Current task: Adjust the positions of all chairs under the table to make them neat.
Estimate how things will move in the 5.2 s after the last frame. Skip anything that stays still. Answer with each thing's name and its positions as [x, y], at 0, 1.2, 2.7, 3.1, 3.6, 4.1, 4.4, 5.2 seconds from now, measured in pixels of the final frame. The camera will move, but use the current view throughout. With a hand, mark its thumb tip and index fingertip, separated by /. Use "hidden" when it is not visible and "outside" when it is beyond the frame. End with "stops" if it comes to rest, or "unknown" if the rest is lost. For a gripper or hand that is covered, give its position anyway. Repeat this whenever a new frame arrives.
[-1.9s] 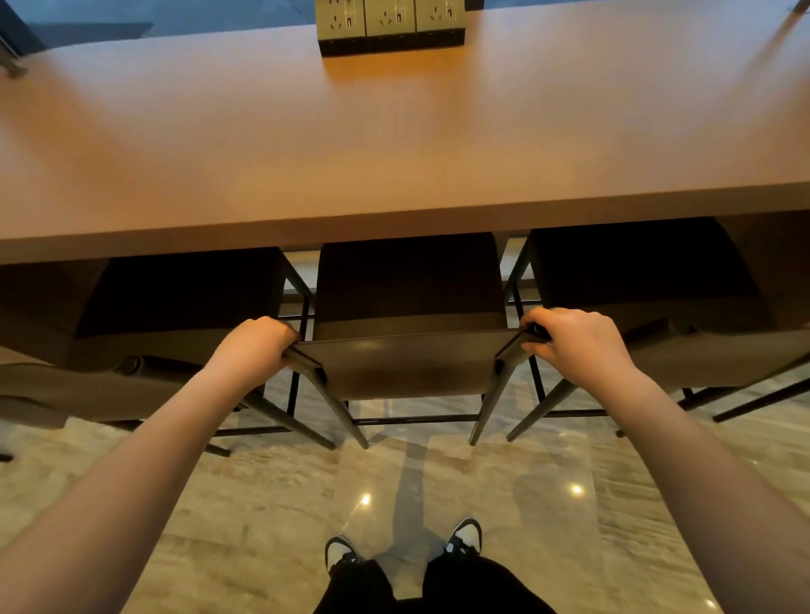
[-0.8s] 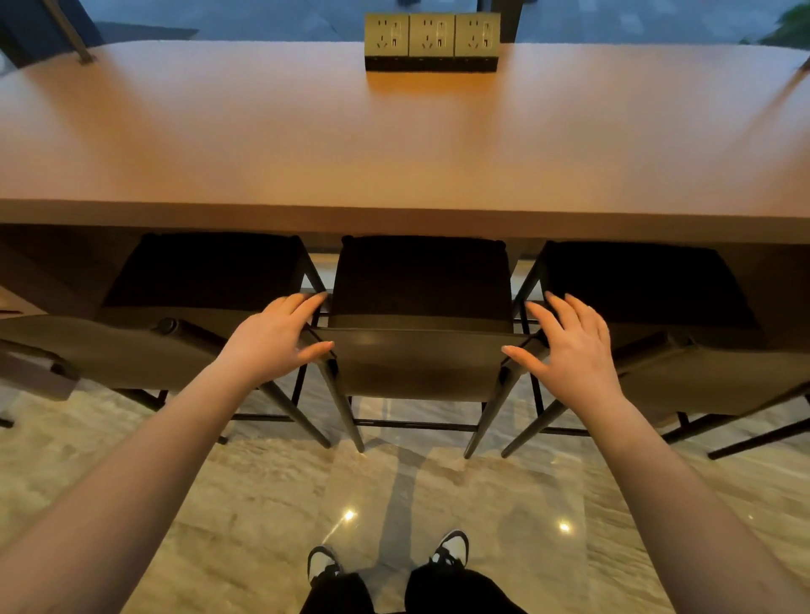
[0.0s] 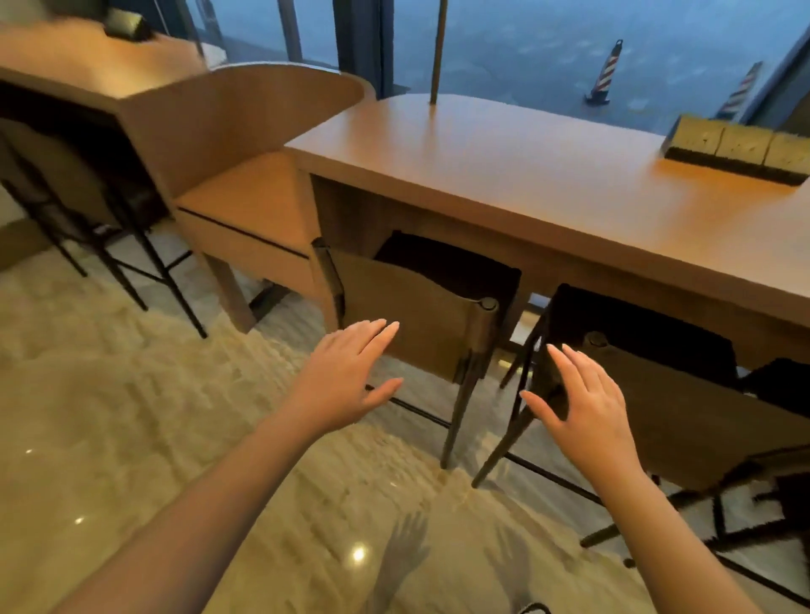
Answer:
dark high-backed bar chair: [28, 184] [28, 184] [28, 184] [28, 184] [28, 184] [33, 160] [31, 162] [26, 158]
dark high-backed bar chair: [91, 192] [91, 192] [91, 192] [91, 192] [91, 192] [103, 181] stops
left hand: [402, 377]/[393, 322] outside outside outside outside outside outside outside
right hand: [526, 392]/[552, 348] [55, 185]/[67, 153] outside outside outside outside/[5, 111] outside/[9, 118] outside/[2, 117]

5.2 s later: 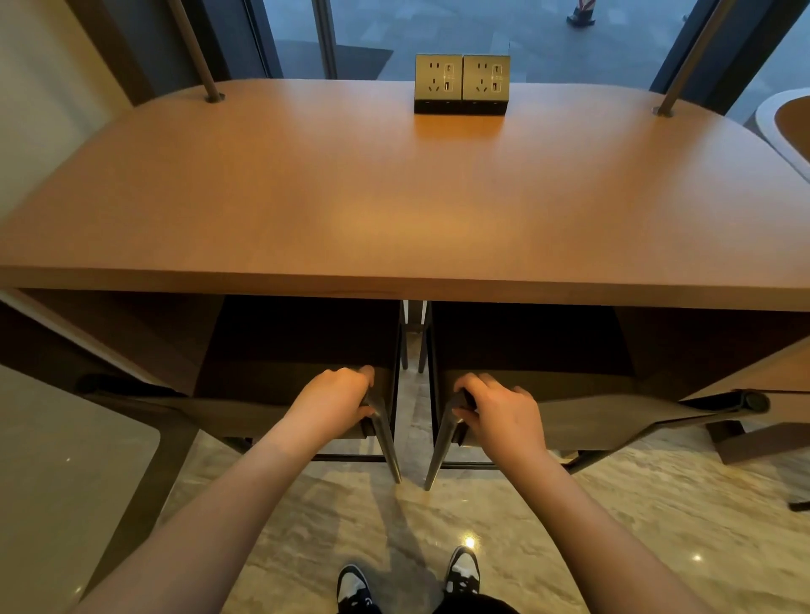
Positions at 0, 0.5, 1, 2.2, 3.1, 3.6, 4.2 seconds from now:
left hand: [371, 401]/[370, 376] [370, 404]/[369, 378] [366, 406]/[375, 379] [106, 394]/[115, 403] [238, 420]/[256, 341] [490, 432]/[494, 359] [480, 403]/[479, 395]
right hand: [460, 410]/[460, 389] [458, 410]/[458, 386] [457, 404]/[457, 380] [347, 403]/[347, 388] [352, 430]/[359, 371] [568, 426]/[572, 370] [692, 421]/[685, 406]

